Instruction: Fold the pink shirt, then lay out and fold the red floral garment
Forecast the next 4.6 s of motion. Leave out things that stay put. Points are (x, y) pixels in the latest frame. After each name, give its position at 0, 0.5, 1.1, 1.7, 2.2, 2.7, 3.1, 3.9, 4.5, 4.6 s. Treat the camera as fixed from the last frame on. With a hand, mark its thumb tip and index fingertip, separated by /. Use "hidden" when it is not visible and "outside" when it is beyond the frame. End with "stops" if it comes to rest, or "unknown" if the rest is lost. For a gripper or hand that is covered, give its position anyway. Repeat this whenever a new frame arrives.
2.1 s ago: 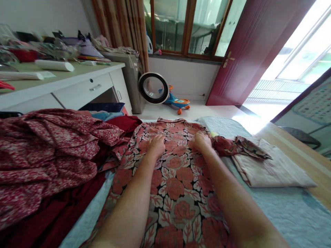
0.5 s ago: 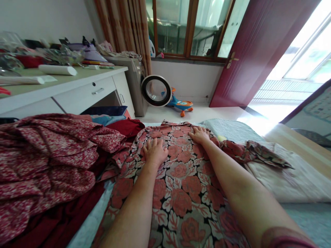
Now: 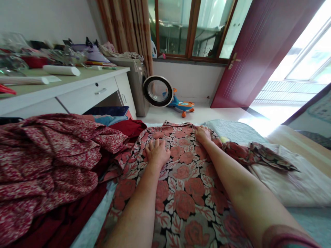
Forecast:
red rose-patterned shirt: (184, 180) (184, 178) (184, 179) (182, 179) (179, 179) (177, 179) stops
left hand: (167, 149)/(165, 142) (167, 149)/(165, 142) (167, 149)/(165, 142) (168, 148)/(169, 140) (169, 149)/(168, 143) (162, 140)/(158, 137) (157, 125)/(154, 127) (161, 130)/(157, 129) (161, 123)/(161, 122) (163, 126)/(164, 125)
right hand: (196, 130)/(195, 129) (199, 125)/(199, 127) (195, 129)/(197, 129) (194, 135)/(195, 130) (189, 162)/(191, 154) stops

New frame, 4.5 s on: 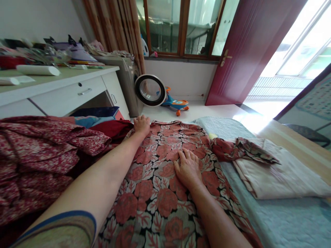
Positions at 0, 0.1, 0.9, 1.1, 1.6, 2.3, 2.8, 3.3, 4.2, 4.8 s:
red rose-patterned shirt: (163, 176) (163, 177) (162, 187) (166, 189) (170, 189) (164, 204) (158, 234) (161, 239) (157, 242) (156, 247)
left hand: (149, 122)/(150, 121) (151, 126)/(152, 125) (136, 161)/(141, 155) (163, 180)/(161, 165) (163, 181)/(159, 164) outside/(181, 241) outside outside outside outside
right hand: (175, 161)/(178, 152) (175, 161)/(178, 152) (176, 160)/(178, 152) (176, 161)/(178, 153) (182, 161)/(182, 156) (210, 238)/(207, 236) outside outside outside outside

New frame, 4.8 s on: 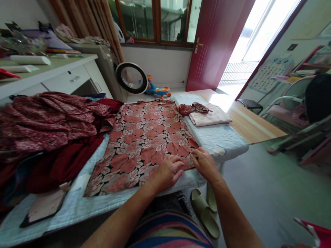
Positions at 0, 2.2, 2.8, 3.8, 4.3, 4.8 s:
left hand: (183, 171)/(185, 168) (178, 118)/(174, 117) (177, 128)/(178, 124) (156, 105)/(156, 104) (127, 104)/(127, 102) (134, 120)/(128, 115)
right hand: (193, 156)/(190, 156) (179, 134)/(173, 130) (193, 145)/(196, 144) (187, 150)/(184, 148) (179, 150)/(177, 152) (174, 160)/(171, 159)

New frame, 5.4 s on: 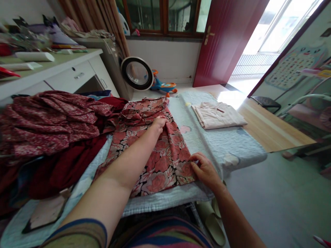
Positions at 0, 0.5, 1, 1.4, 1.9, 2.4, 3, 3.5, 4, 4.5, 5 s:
left hand: (169, 116)/(168, 116) (168, 125)/(168, 119) (170, 136)/(172, 129) (172, 137)/(173, 129) (177, 161)/(181, 155) (179, 170)/(181, 158) (185, 173)/(188, 167) (180, 171)/(180, 167) (182, 174)/(183, 170) (161, 145)/(162, 143) (162, 110)/(163, 110)
right hand: (193, 164)/(189, 162) (192, 167)/(188, 165) (195, 171)/(191, 172) (186, 178)/(183, 175) (187, 173)/(183, 174) (192, 174)/(188, 173) (193, 174)/(189, 174) (195, 171)/(190, 170) (188, 152)/(184, 153) (171, 122)/(167, 123) (166, 125)/(164, 122)

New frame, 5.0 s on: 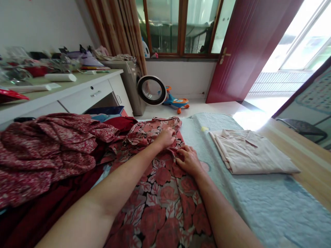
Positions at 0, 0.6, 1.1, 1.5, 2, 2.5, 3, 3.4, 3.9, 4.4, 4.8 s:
red rose-patterned shirt: (153, 172) (156, 167) (160, 164) stops
left hand: (174, 138)/(175, 136) (181, 125)/(180, 123) unknown
right hand: (177, 159)/(175, 153) (178, 157)/(175, 153) (178, 156)/(176, 153) (183, 153)/(181, 148) (185, 152)/(186, 154) (191, 151)/(189, 153) (185, 150)/(187, 151) (189, 150)/(189, 152) (186, 149)/(189, 151) (191, 149)/(190, 152) (190, 150)/(187, 145)

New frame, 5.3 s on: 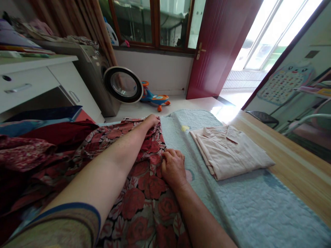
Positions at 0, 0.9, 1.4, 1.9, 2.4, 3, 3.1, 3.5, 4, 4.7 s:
red rose-patterned shirt: (134, 180) (132, 184) (131, 187) (123, 197) (119, 204) (107, 217) (105, 220) (106, 225) (107, 222) (98, 235)
left hand: (162, 122)/(161, 122) (165, 140)/(163, 133) (163, 142)/(164, 134) (163, 168)/(164, 155) (174, 196)/(170, 176) (165, 205)/(169, 193) (168, 216)/(169, 202) outside/(171, 218) outside/(170, 218) outside/(176, 235)
right hand: (165, 159)/(161, 157) (164, 159)/(162, 155) (167, 157)/(165, 153) (172, 156)/(168, 152) (173, 158)/(170, 152) (176, 202)/(171, 187) (177, 206)/(172, 188) (170, 193)/(171, 177) (169, 189)/(172, 171) outside/(186, 224)

